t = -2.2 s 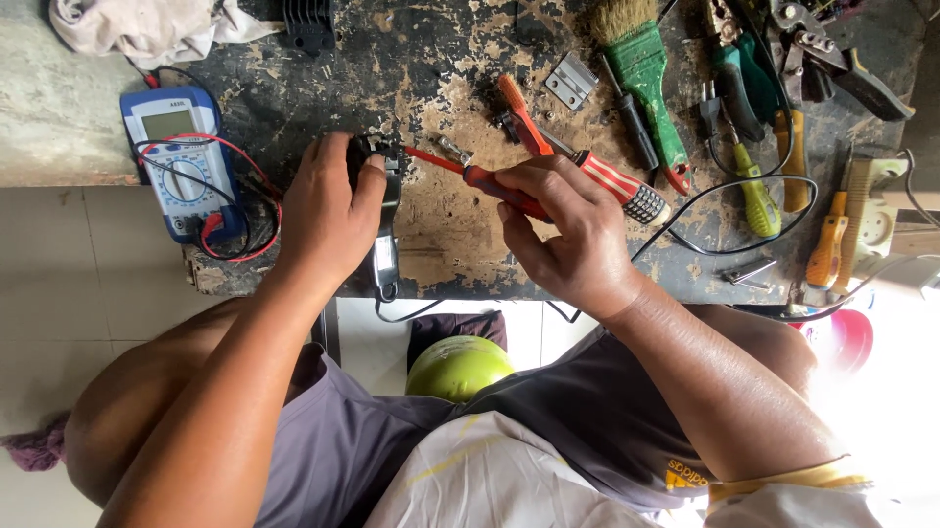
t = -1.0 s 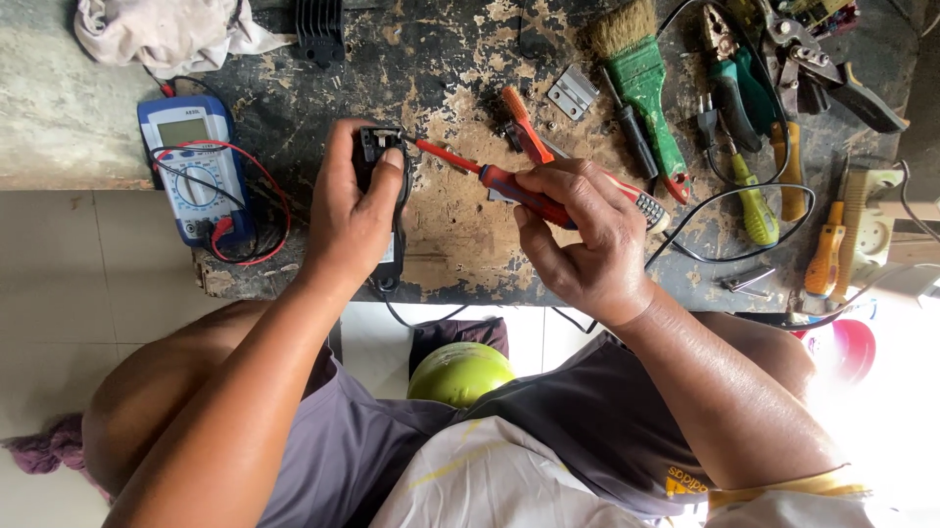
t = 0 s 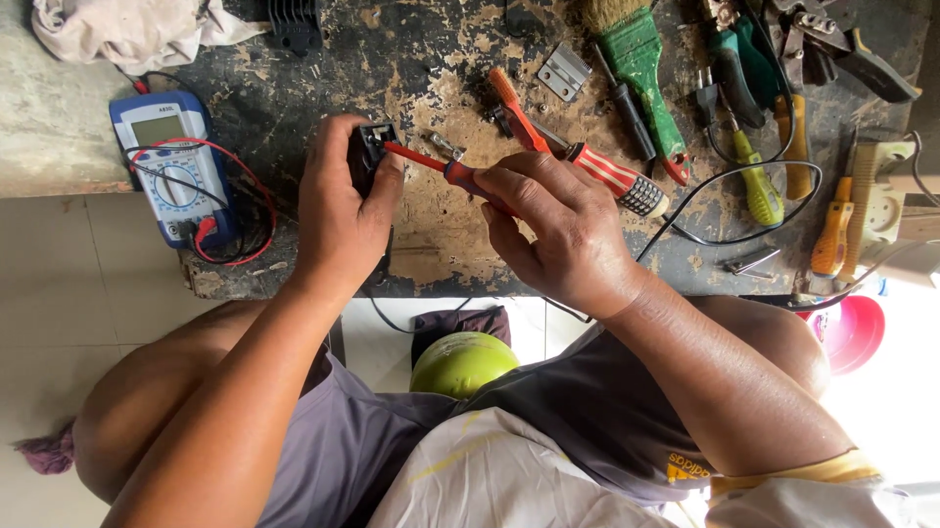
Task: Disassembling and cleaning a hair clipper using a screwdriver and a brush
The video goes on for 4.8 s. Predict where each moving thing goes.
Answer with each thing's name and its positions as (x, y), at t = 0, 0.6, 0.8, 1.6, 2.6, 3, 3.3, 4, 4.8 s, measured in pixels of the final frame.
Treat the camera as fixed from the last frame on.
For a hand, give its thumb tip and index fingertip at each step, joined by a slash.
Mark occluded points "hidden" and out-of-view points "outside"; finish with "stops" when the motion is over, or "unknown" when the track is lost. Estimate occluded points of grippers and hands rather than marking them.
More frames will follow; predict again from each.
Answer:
red and blue screwdriver: (464, 176) (470, 170) (463, 174) (471, 170) (479, 148) (473, 146) (468, 145) (457, 164) (589, 125)
left hand: (391, 159)/(374, 133) (393, 169)/(371, 131) (389, 174)/(374, 124) (401, 173)/(377, 130) (392, 163)/(363, 122) (394, 165)/(365, 121) (401, 167)/(367, 124) (402, 170)/(306, 86) (400, 175)/(395, 140)
right hand: (485, 197)/(472, 176) (501, 203)/(492, 159) (492, 176)/(494, 146) (498, 191)/(499, 167) (490, 185)/(511, 154) (488, 187)/(500, 157) (487, 189)/(502, 157) (479, 202)/(479, 170) (614, 135)/(601, 115)

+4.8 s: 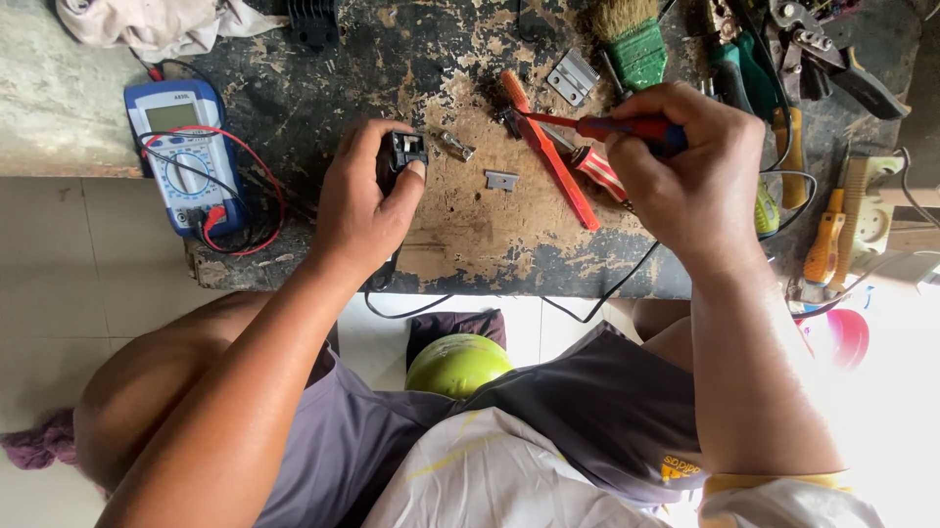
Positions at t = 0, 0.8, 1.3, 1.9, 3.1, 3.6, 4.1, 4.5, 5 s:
black corded hair clipper: (392, 194) (390, 207) (392, 207) (396, 217) (396, 218) (396, 219) (394, 234) (395, 220) (389, 213)
red and blue screwdriver: (602, 128) (582, 132) (566, 138) (531, 158) (534, 161) (534, 163) (528, 163) (530, 158) (494, 182)
left hand: (412, 170)/(409, 135) (409, 170)/(392, 136) (418, 165)/(407, 124) (442, 158)/(432, 156) (437, 157)/(437, 151) (435, 160)/(437, 153) (418, 161)/(436, 151) (421, 142)/(427, 98) (412, 182)/(398, 141)
right hand: (627, 139)/(615, 119) (604, 154)/(593, 128) (592, 158)/(580, 136) (548, 183)/(547, 154) (554, 184)/(552, 158) (555, 188)/(549, 161) (551, 189)/(540, 158) (554, 187)/(547, 157) (520, 207)/(495, 178)

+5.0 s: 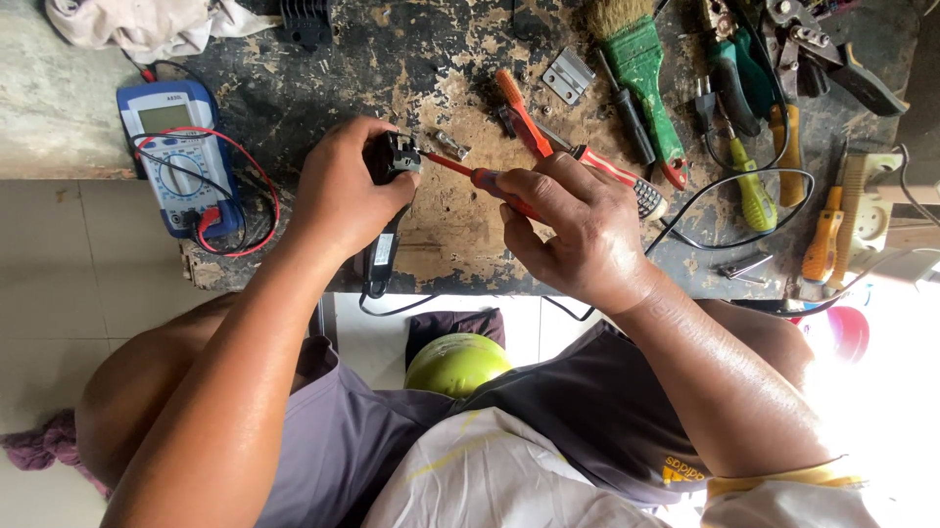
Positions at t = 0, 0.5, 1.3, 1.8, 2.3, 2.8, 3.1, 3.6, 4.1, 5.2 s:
black corded hair clipper: (385, 213) (387, 214) (394, 217) (394, 216) (396, 217) (393, 216) (402, 216) stops
red and blue screwdriver: (489, 180) (480, 178) (482, 169) (480, 171) (478, 176) (482, 185) (545, 111) (519, 110) (516, 113) (497, 152)
left hand: (408, 181)/(394, 140) (408, 185)/(389, 146) (410, 181)/(384, 142) (414, 185)/(391, 144) (417, 187)/(395, 146) (414, 186)/(391, 143) (417, 175)/(392, 139) (425, 183)/(394, 131) (421, 162)/(395, 125) (392, 108)/(398, 94)
right hand: (516, 205)/(490, 176) (504, 204)/(476, 172) (501, 188)/(502, 153) (498, 176)/(502, 147) (488, 192)/(499, 177) (489, 209)/(498, 181) (552, 139)/(570, 111) (521, 131)/(536, 108) (521, 133)/(535, 112) (512, 184)/(529, 154)

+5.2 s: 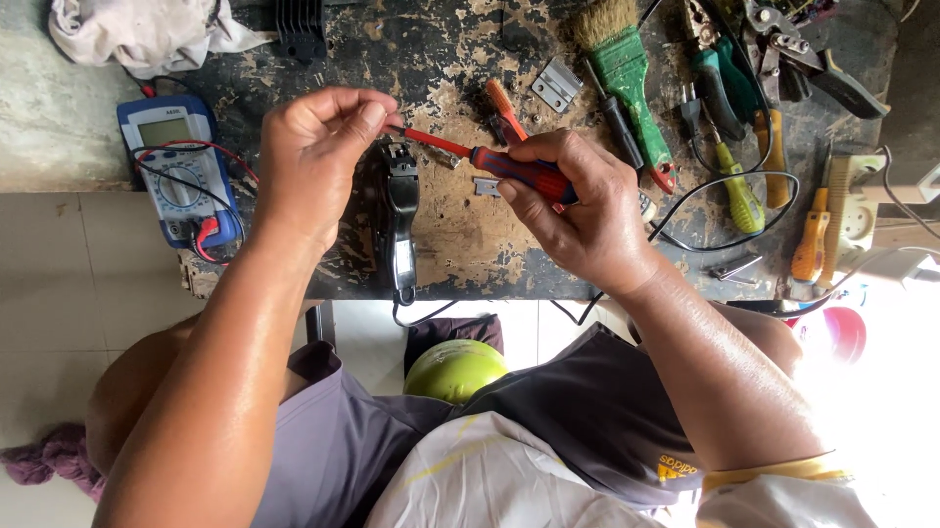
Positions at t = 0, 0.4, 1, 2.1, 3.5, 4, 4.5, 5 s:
red and blue screwdriver: (488, 158) (485, 156) (476, 161) (483, 196) (473, 190) (474, 183) stops
left hand: (385, 117)/(390, 103) (385, 116)/(392, 110) (378, 107)/(389, 109) (401, 196)/(391, 142) stops
right hand: (503, 189)/(518, 159) (505, 183)/(522, 155) (501, 183)/(511, 161) (505, 208)/(509, 193) (505, 180)/(519, 163) (515, 183)/(528, 157) (513, 210)/(515, 173) (506, 173)/(521, 168)

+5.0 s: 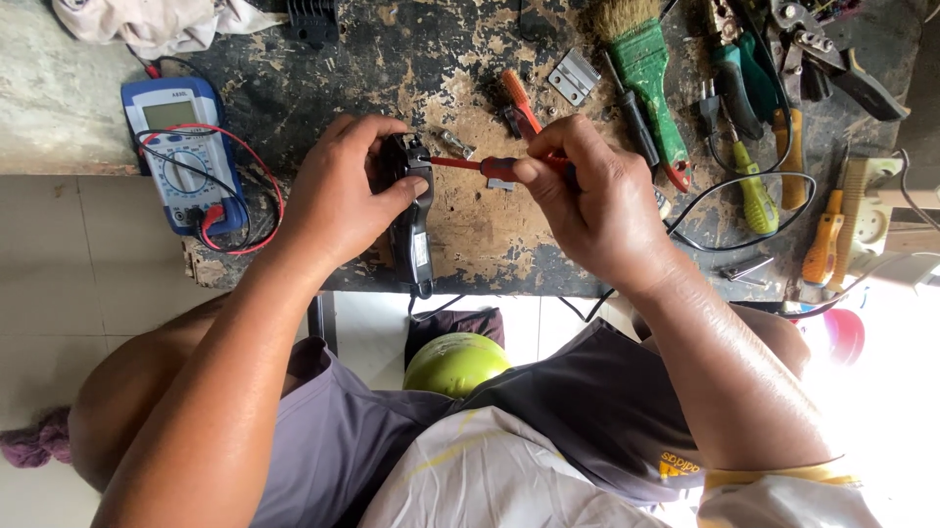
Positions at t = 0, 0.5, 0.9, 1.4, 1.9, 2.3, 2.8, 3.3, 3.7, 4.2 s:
black corded hair clipper: (413, 213) (413, 212) (414, 211) (415, 208) (418, 204) (419, 203) (412, 195) (404, 196) (406, 203) (407, 208)
red and blue screwdriver: (499, 169) (499, 167) (603, 93) (579, 93) (585, 103) stops
red toothbrush: (532, 122) (532, 122) (532, 122) (532, 122) (523, 159) (506, 142) (474, 157) (492, 159) (491, 162) (484, 168)
left hand: (415, 188)/(403, 133) (413, 189)/(401, 132) (419, 185)/(389, 128) (425, 192)/(408, 133) (438, 195)/(412, 127) (441, 189)/(406, 134) (431, 177)/(395, 134) (423, 178)/(390, 135) (419, 193)/(402, 124) (419, 196)/(405, 125)
right hand: (520, 164)/(536, 158) (533, 194)/(509, 180) (618, 119)/(633, 97) (543, 139)/(564, 131) (525, 157)/(546, 160) (527, 166)/(528, 156) (502, 169)/(493, 169) (507, 164)/(508, 169) (517, 169)/(508, 177) (503, 181)/(491, 180)

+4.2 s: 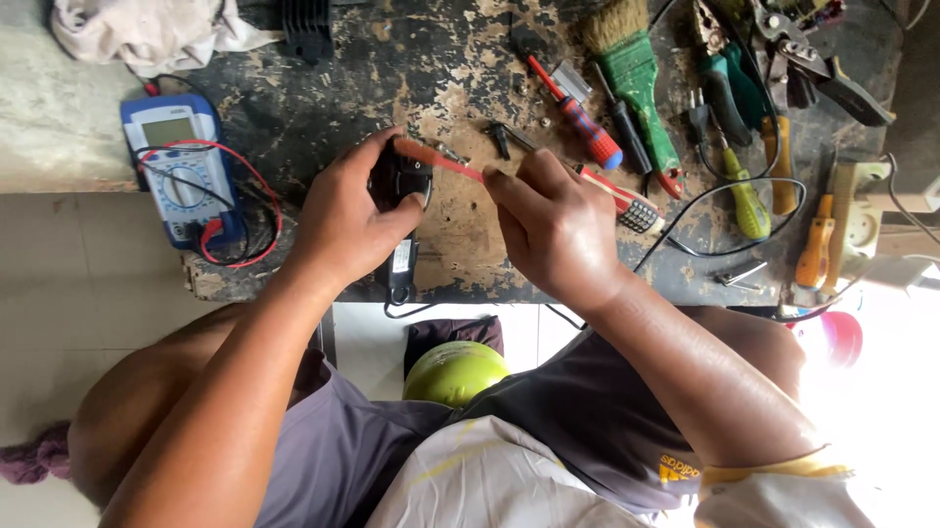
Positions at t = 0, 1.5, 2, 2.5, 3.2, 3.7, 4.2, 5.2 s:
black corded hair clipper: (405, 216) (389, 214) (389, 219) (390, 217) (371, 218) (375, 214) (370, 215) (388, 191)
red toothbrush: (479, 176) (506, 168) (499, 185) (499, 184) (508, 159) (499, 175) (491, 182) (498, 171)
left hand: (417, 204)/(403, 135) (400, 220)/(404, 136) (405, 227)/(386, 119) (400, 223)/(378, 106) (379, 194)/(354, 104) (371, 185)/(369, 107) (362, 180)/(367, 106) (391, 196)/(349, 84)
right hand: (499, 188)/(487, 187) (521, 172)/(504, 171) (514, 189)/(500, 187) (525, 193)/(508, 181) (530, 176)/(513, 154) (520, 184)/(504, 175) (512, 196)/(500, 181) (518, 192)/(508, 175)

